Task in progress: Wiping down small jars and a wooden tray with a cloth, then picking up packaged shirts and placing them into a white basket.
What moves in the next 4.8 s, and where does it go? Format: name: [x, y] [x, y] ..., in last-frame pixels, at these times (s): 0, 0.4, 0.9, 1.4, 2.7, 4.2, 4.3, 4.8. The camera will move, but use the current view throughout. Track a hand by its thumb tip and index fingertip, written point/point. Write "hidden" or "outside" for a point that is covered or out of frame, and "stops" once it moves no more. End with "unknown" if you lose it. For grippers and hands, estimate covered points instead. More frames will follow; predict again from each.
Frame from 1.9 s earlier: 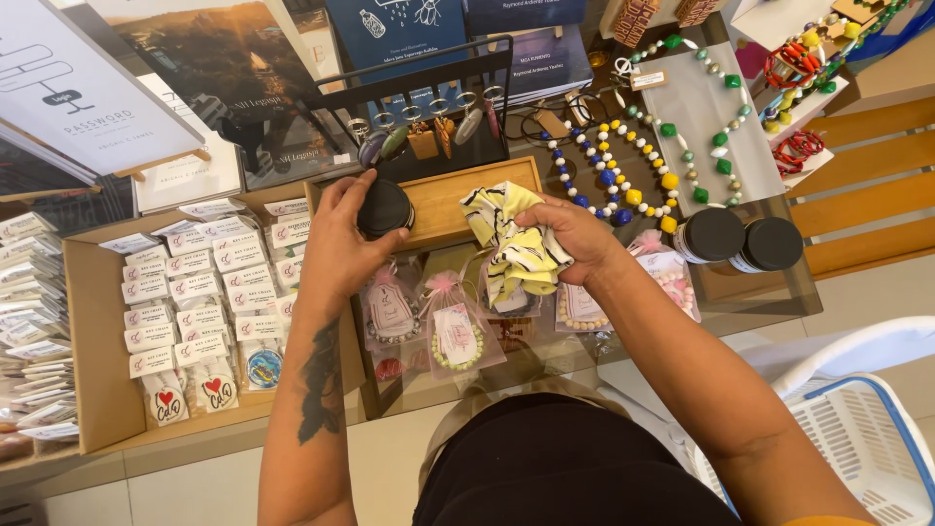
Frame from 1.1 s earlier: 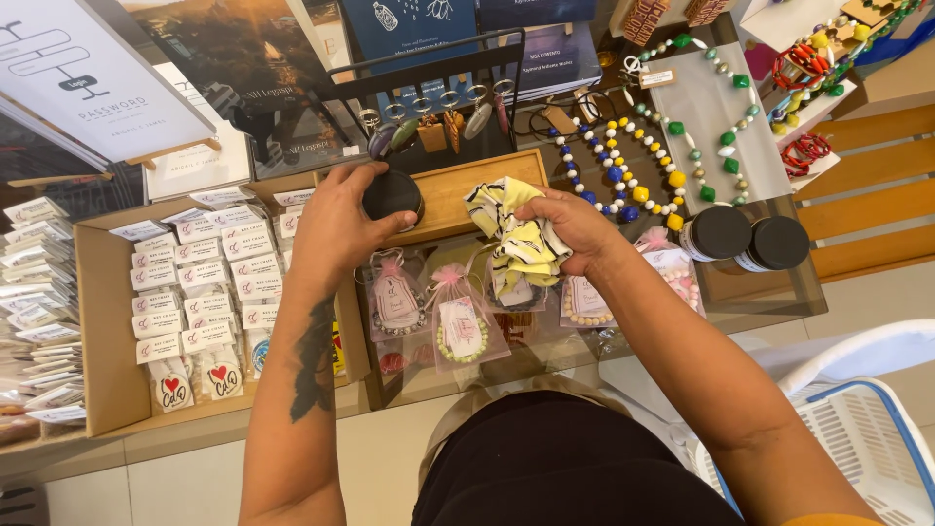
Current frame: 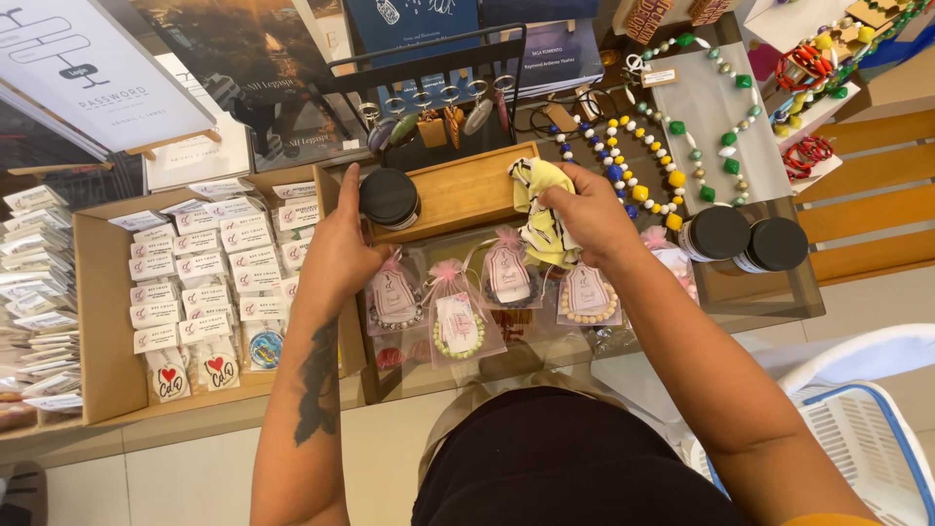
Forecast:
yellow patterned cloth: [544, 212] [543, 214] [619, 244] [817, 288] [637, 275] [549, 215] stops
small jar with black lid: [714, 234] [714, 234] [714, 234] [724, 249] [566, 207] [466, 181] stops
left hand: [392, 252]/[348, 162] [387, 248]/[347, 158] [428, 210]/[415, 144] [716, 283]/[743, 200] [615, 231]/[566, 168] [471, 207]/[455, 160] [470, 209]/[454, 160] [482, 225]/[448, 148]
right hand: [542, 198]/[532, 172] [542, 201]/[531, 174] [626, 236]/[621, 202] [837, 275]/[833, 250] [659, 229]/[624, 220] [542, 199]/[537, 179] stops

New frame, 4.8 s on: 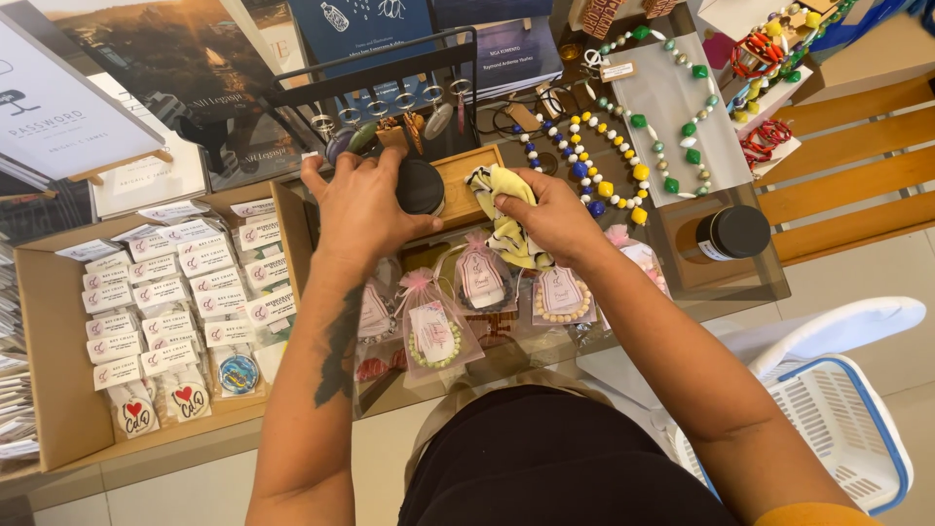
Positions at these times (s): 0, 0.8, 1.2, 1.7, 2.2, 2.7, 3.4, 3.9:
yellow patterned cloth: [507, 215] [517, 214] [532, 226] [771, 267] [768, 271] [724, 222] [560, 202] [561, 203]
small jar with black lid: [735, 232] [735, 232] [735, 232] [735, 232] [743, 244] [693, 238] [485, 158] [480, 166]
left hand: [439, 229]/[397, 154] [351, 248]/[312, 170] [366, 242]/[333, 160] [682, 270]/[705, 211] [728, 272]/[748, 213] [705, 270]/[693, 198] [486, 190]/[477, 119] [479, 203]/[470, 134]
right hand: [497, 201]/[491, 182] [505, 201]/[501, 179] [519, 217]/[516, 193] [774, 253]/[780, 223] [766, 254]/[768, 236] [726, 254]/[714, 211] [556, 190]/[549, 169] [556, 191]/[549, 171]

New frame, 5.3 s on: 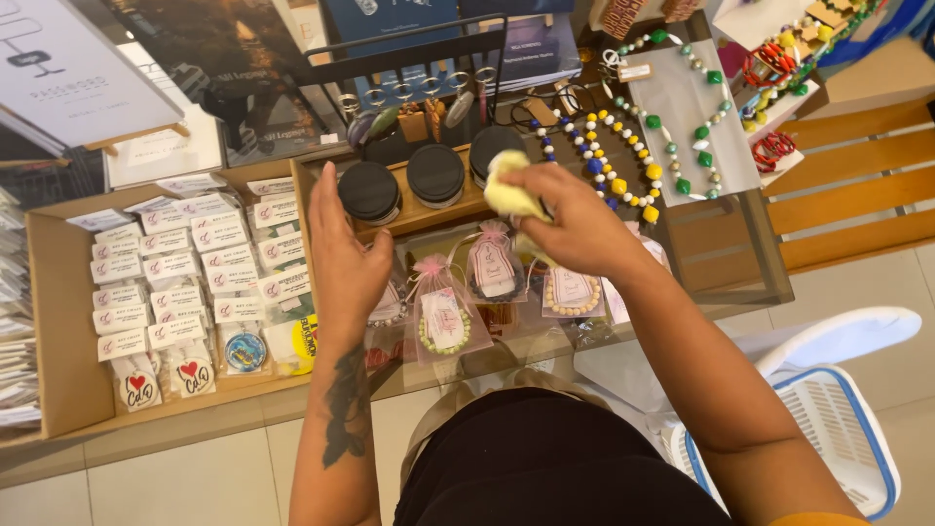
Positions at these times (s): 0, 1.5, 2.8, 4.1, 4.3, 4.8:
yellow patterned cloth: [513, 190] [562, 264] [589, 230] [459, 300] [450, 299] [441, 276]
pink pouch with green bracelet: [443, 314] [430, 286] [426, 276] stops
pink pouch with dark bracelet: [494, 264] [494, 264] [501, 259] [505, 247] stops
left hand: [383, 228]/[329, 161] [495, 283]/[479, 244] [492, 260]/[486, 243] [415, 330]/[406, 287] [429, 332]/[418, 294] [438, 324]/[427, 300]
right hand: [525, 214]/[509, 170] [556, 264]/[551, 230] [582, 231]/[582, 197] [480, 327]/[451, 294] [473, 328]/[441, 290] [470, 317]/[440, 287]

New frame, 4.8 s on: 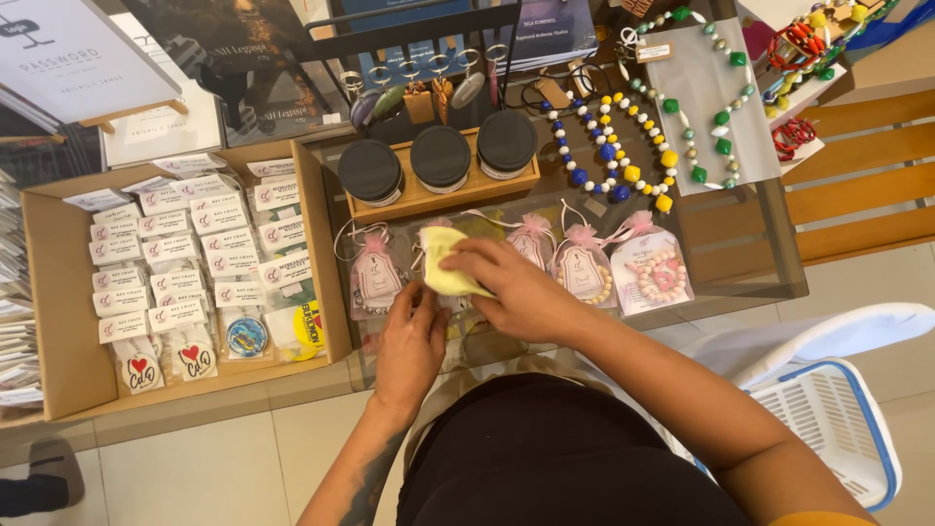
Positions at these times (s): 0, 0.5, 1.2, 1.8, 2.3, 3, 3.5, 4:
yellow patterned cloth: [450, 263] [461, 254] [472, 270] [450, 283] [454, 271] [435, 265] [571, 247] [588, 260]
left hand: [443, 311]/[434, 286] [443, 310]/[433, 282] [454, 318]/[432, 276] [448, 319]/[439, 287] [399, 324]/[386, 292] [403, 329]/[392, 304] [457, 317]/[456, 280] [523, 293]/[520, 259]
right hand: [478, 307]/[449, 275] [481, 289]/[455, 249] [505, 298]/[471, 251] [490, 299]/[457, 260] [461, 280]/[450, 240] [436, 284]/[428, 235] [571, 247]/[559, 212] [585, 256]/[572, 223]

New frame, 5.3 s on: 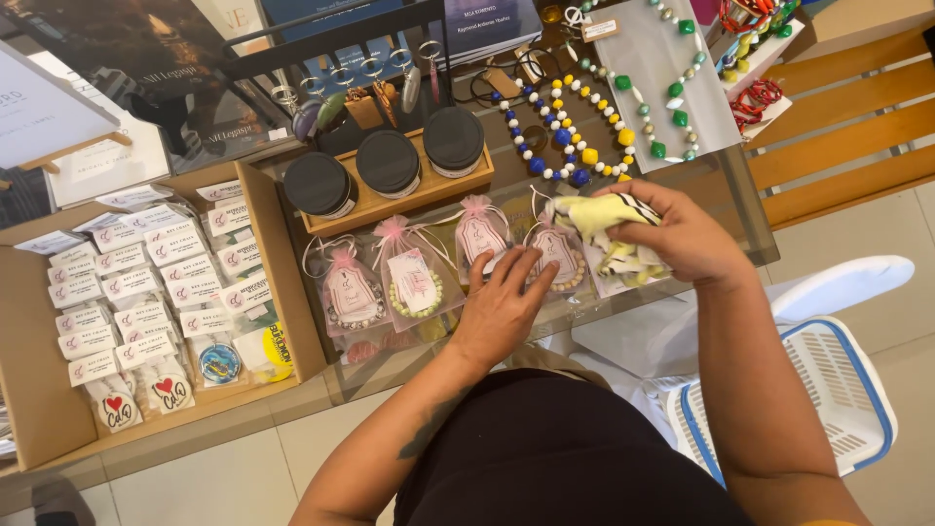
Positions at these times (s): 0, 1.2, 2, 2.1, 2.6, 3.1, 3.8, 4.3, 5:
yellow patterned cloth: [614, 234] [685, 245] [671, 249] [672, 250] [545, 286] [485, 309] [510, 329] [532, 295] [532, 273]
pink pouch with dark bracelet: [482, 240] [484, 235] [470, 239] [470, 239] [470, 239] [469, 251] [468, 292] stops
pink pouch with peach bracelet: [557, 253] [557, 253] [560, 222] [558, 222] [534, 228] [534, 228] [534, 228] [515, 226] [487, 224]
left hand: [530, 295]/[552, 269] [536, 288]/[545, 255] [544, 264]/[555, 237] [546, 266]/[555, 236] [421, 322]/[402, 265] [418, 308]/[412, 261] [422, 311]/[409, 265] [471, 335]/[481, 300] [474, 342]/[482, 307]
right hand: [610, 234]/[594, 201] [675, 242]/[670, 218] [656, 248]/[657, 225] [656, 251]/[658, 219] [549, 302]/[518, 272] [498, 321]/[472, 302] [527, 346]/[494, 320] [540, 306]/[515, 275] [531, 282]/[497, 245]

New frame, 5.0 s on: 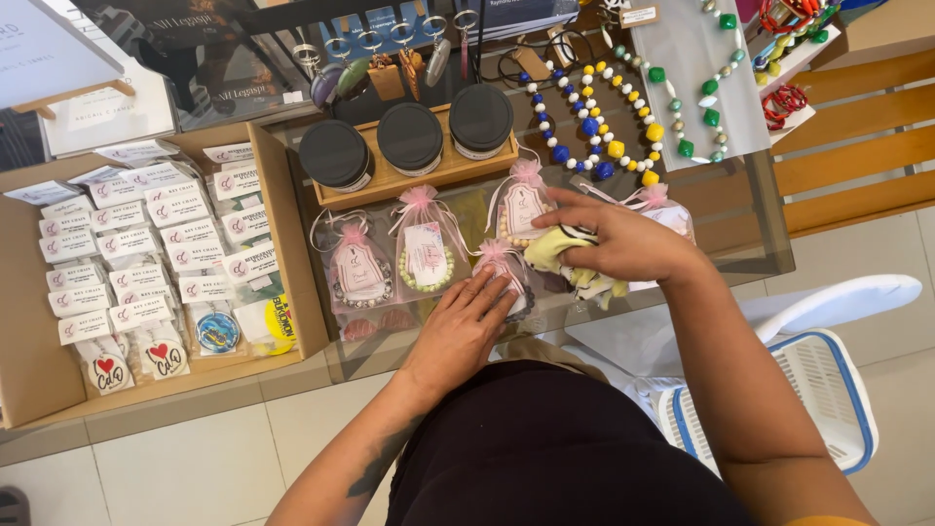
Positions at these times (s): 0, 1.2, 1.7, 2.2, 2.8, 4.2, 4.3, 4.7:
yellow patterned cloth: [567, 260] [736, 271] [670, 276] [721, 203] [716, 216] [703, 233] [693, 238] [710, 231]
pink pouch with pink bracelet: [662, 226] [659, 244] [601, 248] [603, 239] [612, 239] [605, 230] [605, 236] [603, 238]
left hand: [500, 326]/[512, 292] [574, 307]/[590, 270] [588, 301]/[599, 268] [587, 296]/[613, 261] [587, 289]/[620, 260] [652, 274]/[668, 225] [635, 273]/[646, 223] [628, 276]/[633, 225]
right hand: [565, 269]/[532, 230] [726, 258]/[706, 227] [663, 277]/[641, 242] [716, 241]/[727, 203] [714, 261]/[702, 230] [688, 272]/[698, 233] [679, 280]/[679, 244] [699, 271]/[694, 239]

